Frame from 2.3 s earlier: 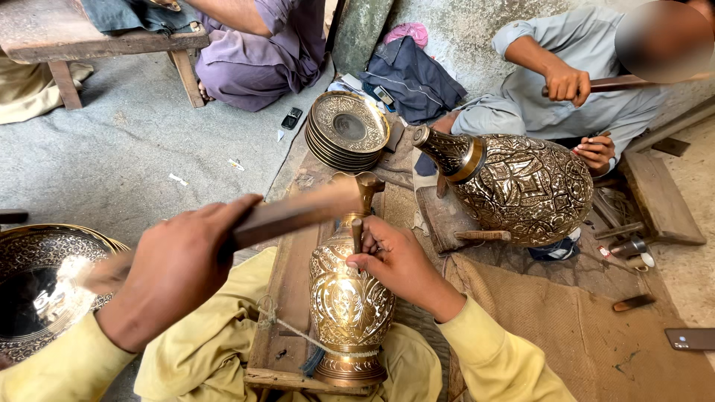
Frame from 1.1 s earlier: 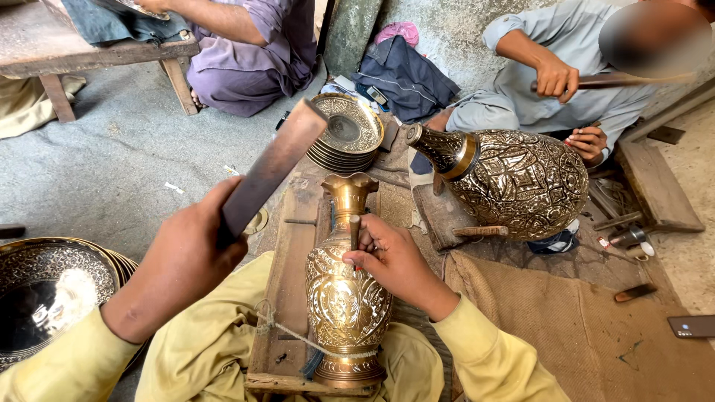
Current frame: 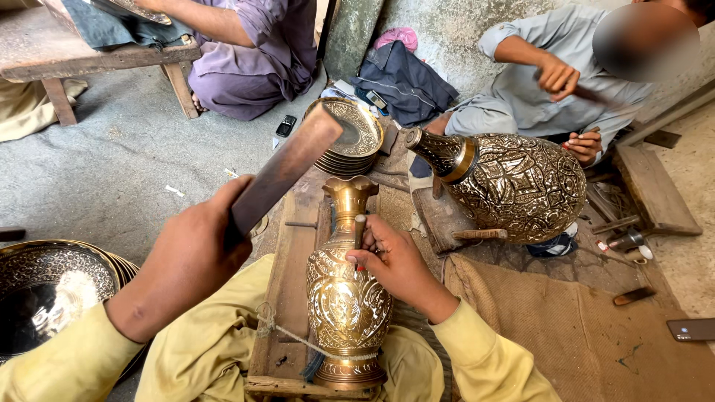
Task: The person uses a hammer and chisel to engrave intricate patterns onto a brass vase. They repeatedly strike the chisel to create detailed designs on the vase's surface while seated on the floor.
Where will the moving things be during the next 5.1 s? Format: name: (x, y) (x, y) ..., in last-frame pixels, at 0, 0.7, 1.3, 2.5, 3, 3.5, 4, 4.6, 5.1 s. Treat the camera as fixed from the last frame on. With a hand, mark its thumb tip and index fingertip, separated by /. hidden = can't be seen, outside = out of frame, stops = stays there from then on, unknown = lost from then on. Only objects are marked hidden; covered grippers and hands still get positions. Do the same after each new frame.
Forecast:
flat wooden mallet stick: (235, 221) (239, 224) (239, 223) (257, 209) (270, 199) (256, 207) (237, 201) (258, 187) (233, 190)
small metal chisel: (359, 238) (362, 238) (362, 236) (365, 237) (368, 236) stops
left hand: (241, 236)/(257, 182) (244, 228)/(265, 185) (245, 226)/(270, 187) (258, 219)/(283, 181) (269, 212)/(294, 174) (272, 207)/(304, 171) (267, 201)/(293, 173) (261, 195)/(296, 164) (270, 190)/(291, 170)
right hand: (349, 254)/(354, 237) (351, 254)/(354, 232) (351, 252)/(358, 239) (353, 253)/(359, 236) (355, 251)/(361, 232) (356, 249)/(361, 229) (355, 249)/(364, 229) stops

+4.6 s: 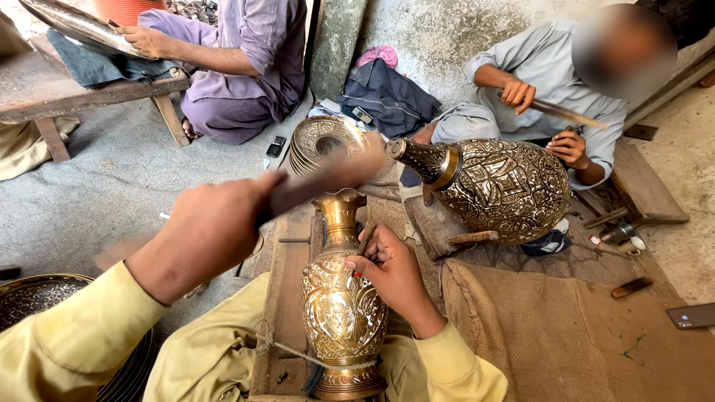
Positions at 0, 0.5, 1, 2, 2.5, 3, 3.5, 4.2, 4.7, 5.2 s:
flat wooden mallet stick: (251, 207) (227, 211) (243, 203) (289, 198) (274, 200) (255, 199) (263, 193) (276, 192) (298, 190) (305, 189)
left hand: (254, 214)/(287, 183) (263, 209)/(282, 189) (269, 205)/(287, 190) (292, 205)/(304, 190) (298, 197)/(309, 187) (301, 200)/(309, 191) (304, 195)/(312, 189) (306, 195)/(317, 185) (309, 196)/(317, 191) (315, 195)/(320, 188)

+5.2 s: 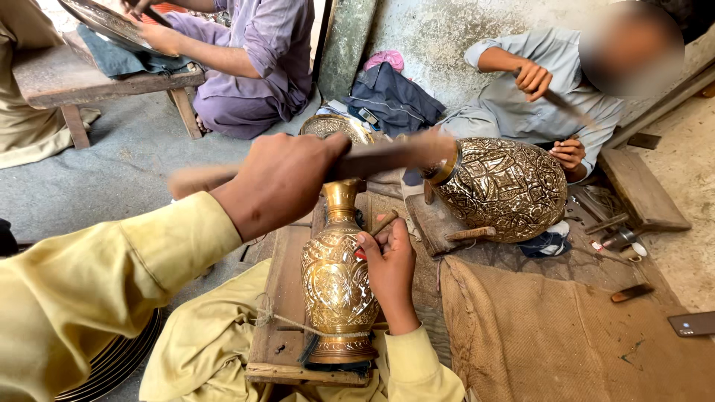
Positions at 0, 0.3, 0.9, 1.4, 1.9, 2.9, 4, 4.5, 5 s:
flat wooden mallet stick: (311, 166) (311, 168) (294, 165) (299, 163) (319, 165) (299, 173) (324, 166) (338, 165) (335, 164)
left hand: (320, 172)/(325, 167) (322, 170)/(327, 162) (327, 171)/(329, 164) (329, 169)/(327, 168) (338, 176)/(332, 170) (331, 171)/(333, 166) (340, 178)/(334, 173) (343, 177)/(342, 171) (346, 179)/(342, 169)

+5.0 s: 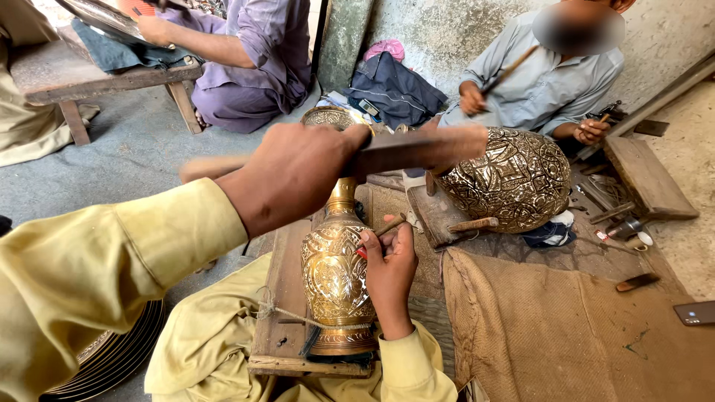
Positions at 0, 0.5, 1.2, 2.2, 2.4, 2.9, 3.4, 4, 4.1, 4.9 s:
flat wooden mallet stick: (333, 157) (344, 160) (243, 360) hidden hidden hidden hidden hidden hidden hidden
small metal chisel: (383, 230) (383, 231) (412, 286) (404, 257) (406, 256) (391, 267) (393, 268) (396, 265) (398, 266) (452, 300)
left hand: (344, 172)/(340, 162) (337, 172)/(352, 154) (234, 364)/(235, 342) (315, 244)/(314, 232) (310, 243)/(318, 244) (327, 261)/(314, 232) (319, 257)/(311, 230) (320, 261)/(316, 234) (315, 266)/(308, 238) (253, 351)/(255, 333)
right hand: (365, 233)/(381, 221) (362, 234)/(377, 230) (406, 283)/(409, 275) (398, 262)/(392, 244) (403, 262)/(399, 244) (387, 273)/(378, 258) (390, 271)/(382, 256) (393, 266)/(386, 260) (393, 267)/(387, 258) (448, 299)/(442, 291)

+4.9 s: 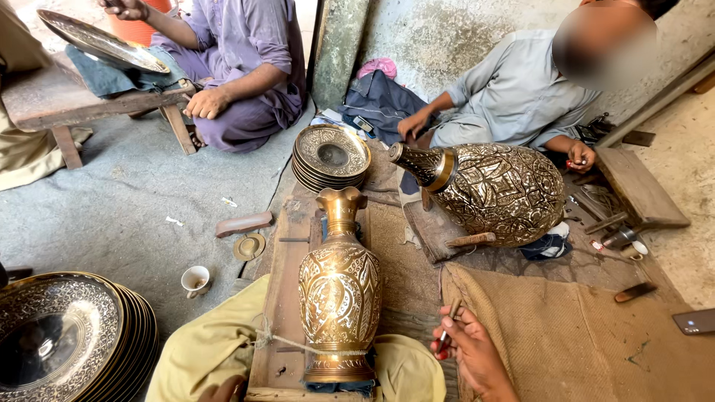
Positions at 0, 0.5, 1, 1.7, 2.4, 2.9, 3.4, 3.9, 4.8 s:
small metal chisel: (449, 322) (439, 324) (430, 326) (320, 234) (291, 250) stops
left hand: (245, 379)/(248, 360) (233, 379)/(235, 357) (263, 335)/(263, 315) (218, 373)/(205, 348) (224, 343)/(192, 310) (234, 340)/(199, 307) (235, 340)/(200, 300) (237, 339)/(208, 294) (230, 331)/(200, 293)
right hand: (445, 320)/(439, 312) (441, 368)/(440, 350) (426, 337)/(425, 322) (320, 255)/(306, 225) (300, 268)/(276, 247) (301, 269)/(275, 251) (302, 269)/(278, 252) stops

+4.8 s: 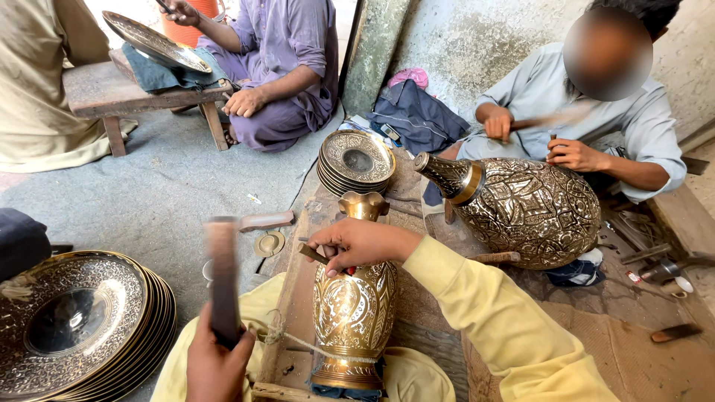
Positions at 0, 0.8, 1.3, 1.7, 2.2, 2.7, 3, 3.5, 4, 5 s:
flat wooden mallet stick: (226, 318) (236, 320) (224, 310) (233, 315) (231, 307) (227, 307) (214, 283) (220, 279) (221, 273) (237, 275)
small metal chisel: (318, 257) (323, 252) (324, 250) (326, 247) (327, 248) (328, 247) (329, 245) (332, 244) (339, 242) (341, 239)
left hand: (251, 331)/(225, 291) (253, 332)/(231, 284) (248, 322)/(228, 284) (248, 325)/(229, 278) (246, 315)/(225, 270) (244, 312)/(230, 279) (242, 304)/(218, 261) (244, 302)/(231, 255) (245, 291)/(223, 249) (238, 285)/(247, 239)
right hand: (329, 273)/(307, 253) (330, 273)/(313, 255) (331, 270)/(312, 253) (332, 267)/(316, 251) (332, 268)/(315, 251) (333, 267)/(318, 249) (334, 267)/(324, 249) (336, 266)/(325, 249) (339, 264)/(329, 248) (342, 261)/(331, 242)

